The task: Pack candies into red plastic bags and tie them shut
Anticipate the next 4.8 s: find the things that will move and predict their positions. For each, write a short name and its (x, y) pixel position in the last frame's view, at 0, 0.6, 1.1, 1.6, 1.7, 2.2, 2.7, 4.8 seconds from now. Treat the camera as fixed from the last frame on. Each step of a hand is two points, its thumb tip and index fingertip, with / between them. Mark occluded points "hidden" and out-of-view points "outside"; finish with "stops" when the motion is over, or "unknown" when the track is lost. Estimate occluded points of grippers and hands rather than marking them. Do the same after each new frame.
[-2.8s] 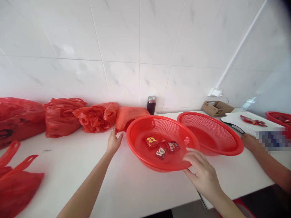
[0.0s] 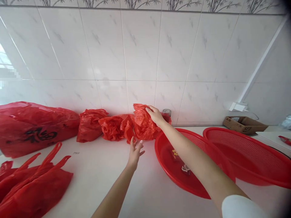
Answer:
red bag stuffed with spare bags: (146, 123) (157, 124) stops
small red plastic bag: hidden (144, 171) outside outside (146, 217) (126, 199) (121, 194) hidden
small red plastic bag: hidden (120, 165) (135, 159) (141, 144) (141, 146) (138, 148) stops
handful of red and brown wrapped candies: (186, 168) (186, 168) (186, 168) (186, 168) (186, 168) (186, 168) (186, 168) (196, 174)
left hand: (141, 141)/(134, 137) (137, 185)/(137, 191) (137, 165)/(133, 157) (140, 144)/(140, 144) (139, 146)/(140, 147) (104, 191)/(106, 195) (115, 201)/(120, 191) unknown
right hand: (146, 107)/(143, 108) (154, 158)/(143, 156) outside (160, 214)/(151, 217) (163, 202)/(154, 203) (142, 173)/(140, 178) (134, 190)/(133, 191) (193, 179)/(187, 160)

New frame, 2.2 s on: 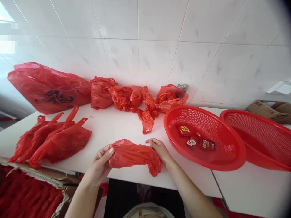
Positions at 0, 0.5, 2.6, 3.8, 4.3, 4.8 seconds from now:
small red plastic bag: (135, 156) (130, 151) hidden (156, 166) (140, 159) (145, 156)
handful of red and brown wrapped candies: (200, 143) (200, 143) (200, 149) (170, 148) (152, 152) (152, 153)
left hand: (116, 147)/(118, 150) (125, 155)/(130, 149) unknown
right hand: (149, 140)/(146, 143) (142, 150)/(141, 151) (197, 152)/(193, 136) (172, 144)/(172, 138) (160, 133)/(155, 133) unknown

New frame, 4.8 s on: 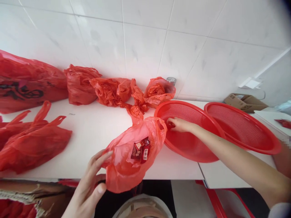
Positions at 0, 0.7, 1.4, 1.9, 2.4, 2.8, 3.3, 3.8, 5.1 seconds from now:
small red plastic bag: (134, 154) (124, 166) (127, 141) (120, 165) (122, 178) (114, 176) (116, 153) (109, 168) (124, 136)
left hand: (110, 176)/(112, 154) (98, 179)/(99, 177) (79, 145)/(82, 139) (80, 121)/(94, 133) (132, 141)/(135, 132) (128, 137)/(124, 150) (119, 142)/(126, 144) (109, 139)/(118, 137) (112, 135)/(120, 127)

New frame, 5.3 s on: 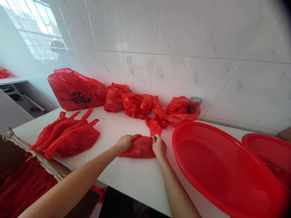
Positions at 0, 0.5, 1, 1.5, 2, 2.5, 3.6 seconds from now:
small red plastic bag: (141, 147) (141, 147) (139, 146) (141, 147) (111, 149) (85, 144) (93, 134)
left hand: (130, 141)/(138, 136) (131, 141)/(138, 135) (125, 136)/(125, 146) (139, 137)/(141, 131) (111, 137)/(110, 140) (80, 133)/(78, 132) (103, 133)/(104, 123)
right hand: (153, 137)/(153, 139) (153, 137)/(153, 138) (156, 135)/(155, 137) (157, 135)/(154, 135) (155, 135)/(156, 132) (154, 136)/(155, 134) (150, 138)/(149, 136)

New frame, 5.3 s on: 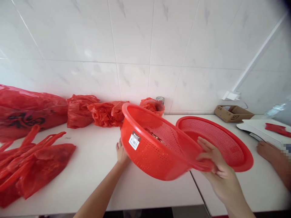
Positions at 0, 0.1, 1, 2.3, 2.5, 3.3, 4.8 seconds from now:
small red plastic bag: (124, 131) (124, 131) (127, 187) (123, 190) (121, 178) (120, 182) (137, 193)
handful of small red wrapped candies: (155, 136) (163, 144) (173, 144) (173, 144) (173, 144) (173, 144) (170, 147)
right hand: (198, 162)/(198, 160) (191, 162)/(190, 160) (132, 182)/(131, 176) (145, 176)/(143, 168) (136, 182)/(130, 176) (142, 202)/(130, 187) (167, 151)/(163, 143)

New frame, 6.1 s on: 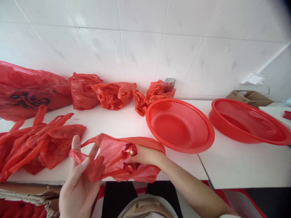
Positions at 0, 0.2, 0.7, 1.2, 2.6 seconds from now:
small red plastic bag: (123, 159) (118, 159) (115, 152) (125, 132) (114, 141)
handful of small red wrapped candies: (130, 157) (127, 159) (110, 152) hidden hidden
left hand: (90, 161)/(78, 142) (86, 155)/(75, 141) (66, 130)/(75, 116) (65, 108)/(73, 109) (111, 128)/(117, 132)
right hand: (125, 160)/(127, 153) (134, 170)/(131, 153) (162, 138)/(162, 144) (165, 101)/(158, 103) (117, 110)/(110, 109)

